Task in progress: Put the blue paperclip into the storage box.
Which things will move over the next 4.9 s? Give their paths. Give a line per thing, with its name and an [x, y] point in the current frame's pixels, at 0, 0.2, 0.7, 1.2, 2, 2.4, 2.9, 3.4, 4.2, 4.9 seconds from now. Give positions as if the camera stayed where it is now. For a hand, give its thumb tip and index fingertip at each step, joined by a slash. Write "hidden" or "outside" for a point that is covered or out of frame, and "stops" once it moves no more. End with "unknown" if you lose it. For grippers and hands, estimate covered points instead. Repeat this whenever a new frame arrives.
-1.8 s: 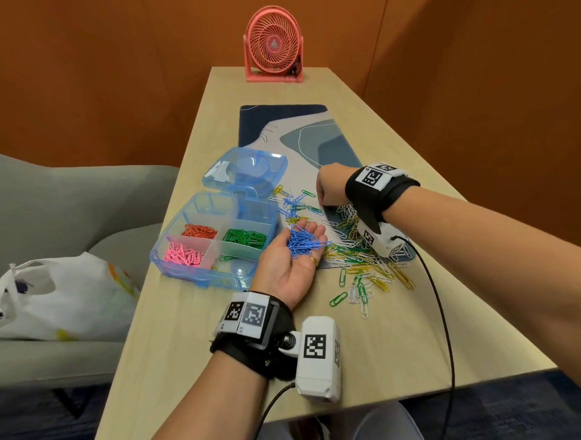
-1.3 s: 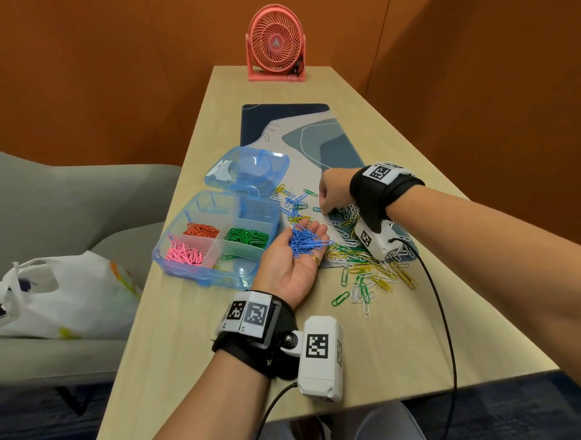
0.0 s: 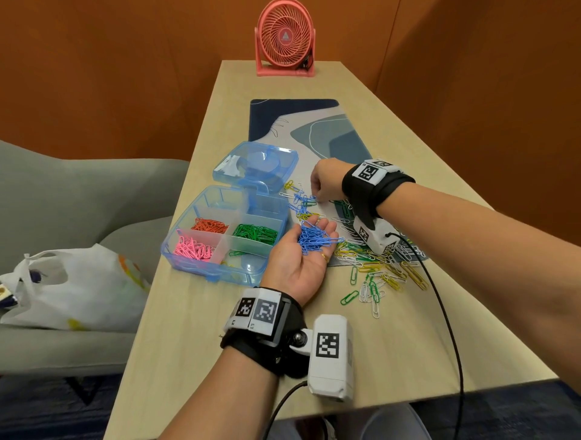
right hand: [319, 198]/[319, 197] [321, 203]/[328, 199] [312, 210]/[312, 216] [315, 204]/[315, 206] [297, 204]/[314, 199] [320, 210]/[323, 206] [333, 190]/[331, 193] [317, 198]/[311, 198] [321, 206]/[317, 206] [328, 206]/[324, 202]

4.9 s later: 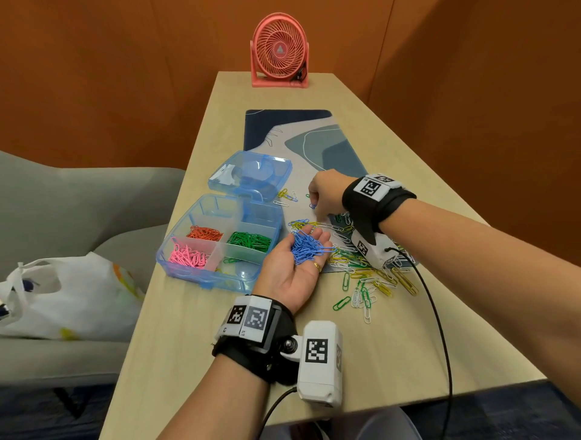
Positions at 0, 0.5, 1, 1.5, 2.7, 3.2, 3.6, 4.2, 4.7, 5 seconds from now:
right hand: [321, 214]/[317, 210] [317, 209]/[309, 214] [323, 234]/[322, 224] [315, 223]/[317, 222] [302, 221]/[304, 219] [310, 211]/[311, 208] [307, 232]/[308, 231] [315, 194]/[297, 192] [298, 193]/[299, 194] [293, 200]/[299, 195]

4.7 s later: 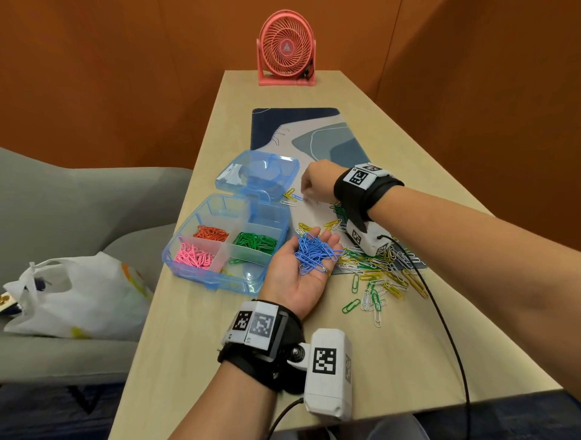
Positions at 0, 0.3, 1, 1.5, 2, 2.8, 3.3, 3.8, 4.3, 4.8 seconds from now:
bunch of blue paperclips: [313, 251] [314, 251] [317, 252] [305, 273] [289, 288] [290, 282] [292, 282] [293, 283] [292, 285] [256, 269]
left hand: [305, 235]/[329, 229] [305, 235]/[328, 229] [312, 237]/[332, 231] [298, 255]/[319, 250] [286, 267]/[306, 262] [287, 263]/[309, 257] [290, 263]/[310, 257] [290, 263]/[310, 258] [288, 267]/[306, 260] [253, 247]/[272, 241]
right hand: [306, 193]/[307, 194] [300, 200]/[306, 195] [344, 217]/[339, 221] [393, 234]/[381, 242] [339, 232]/[334, 235] [325, 242]/[330, 237] [327, 239]/[327, 235] [323, 239]/[324, 240] [306, 246]/[300, 247] [278, 224]/[292, 235]

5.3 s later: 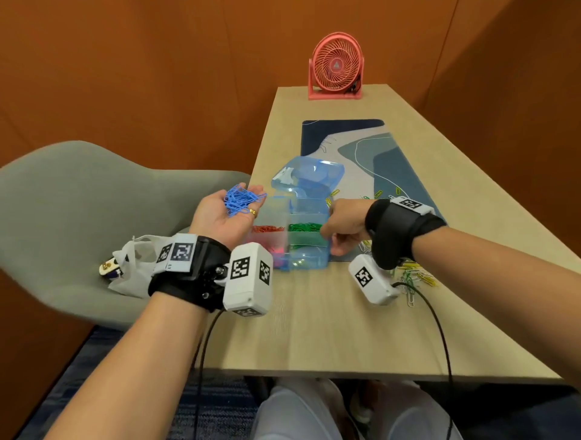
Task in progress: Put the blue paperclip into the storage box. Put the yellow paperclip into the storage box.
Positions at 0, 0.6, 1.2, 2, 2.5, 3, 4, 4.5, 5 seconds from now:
translucent blue storage box: [286, 233] [317, 280] [331, 281] [333, 279] [318, 227] [299, 223] [302, 219] [299, 226] [299, 226]
bunch of blue paperclips: [240, 200] [263, 225] [279, 223] [276, 207] stops
left hand: [230, 190]/[249, 179] [257, 207]/[270, 207] [288, 227]/[296, 225] [296, 236]/[307, 220] [306, 223]/[309, 218] [292, 238]/[291, 235] [314, 240]/[312, 235] [350, 229]/[372, 227] [369, 235]/[376, 231]
right hand: [329, 239]/[325, 237] [364, 249]/[338, 240] [374, 248]/[347, 238] [375, 247]/[350, 238] [363, 215]/[352, 210] [339, 216]/[334, 213] [378, 225]/[380, 224] [381, 218]/[373, 218] [396, 230]/[397, 234]

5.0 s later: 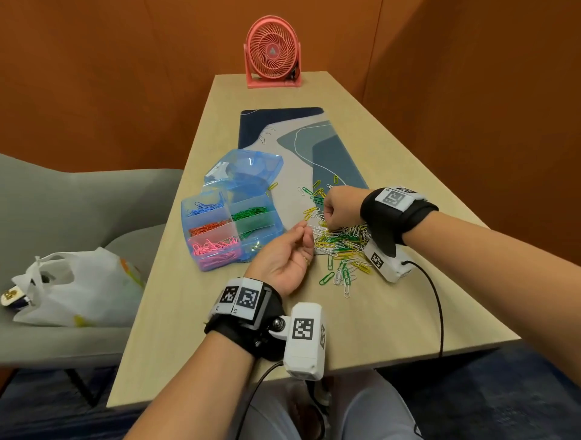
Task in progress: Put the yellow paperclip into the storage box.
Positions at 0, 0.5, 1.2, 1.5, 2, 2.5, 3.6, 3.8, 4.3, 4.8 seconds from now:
bunch of yellow paperclips: hidden hidden [292, 246] [292, 245] [292, 245] [291, 245] [302, 249] [307, 250] [307, 250] [312, 251]
left hand: [304, 229]/[310, 224] [295, 224]/[306, 226] [283, 235]/[299, 232] [284, 235]/[297, 232] [283, 234]/[297, 231] [283, 235]/[297, 231] [303, 234]/[314, 233] [309, 236]/[318, 234] [307, 238]/[316, 234] [303, 238]/[323, 237]
right hand: [333, 221]/[333, 225] [325, 215]/[328, 217] [325, 242]/[321, 237] [330, 226]/[332, 234] [330, 234]/[325, 233] [334, 232]/[329, 232] [352, 255]/[355, 250] [360, 273]/[365, 265] [366, 239]/[357, 239] [327, 228]/[323, 226]

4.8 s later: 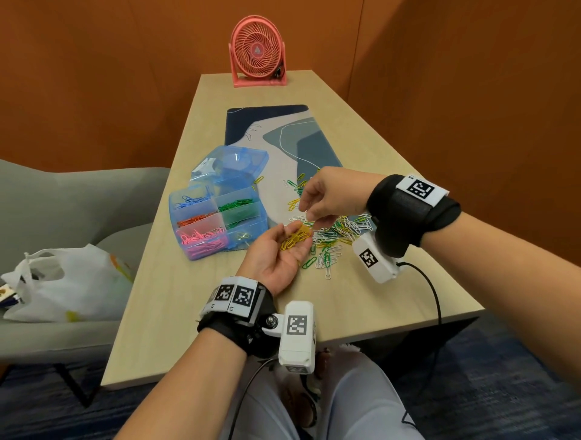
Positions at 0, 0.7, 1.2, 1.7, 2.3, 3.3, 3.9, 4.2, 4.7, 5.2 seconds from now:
bunch of yellow paperclips: [295, 238] [292, 239] [292, 239] [291, 238] [291, 238] [291, 239] [291, 240] [277, 240] [267, 239] [268, 238]
left hand: [286, 226]/[305, 224] [283, 226]/[299, 224] [283, 225]/[299, 223] [282, 225]/[299, 222] [283, 225]/[299, 223] [282, 224]/[298, 223] [280, 226]/[299, 223] [272, 229]/[285, 223] [264, 228]/[274, 222] [265, 228]/[274, 223]
right hand: [309, 215]/[304, 213] [333, 223]/[338, 231] [334, 241]/[335, 241] [330, 247]/[329, 243] [328, 245]/[323, 243] [328, 250]/[324, 251] [297, 217]/[293, 214] [313, 222]/[312, 222] [318, 209]/[316, 217] [311, 207]/[293, 211]

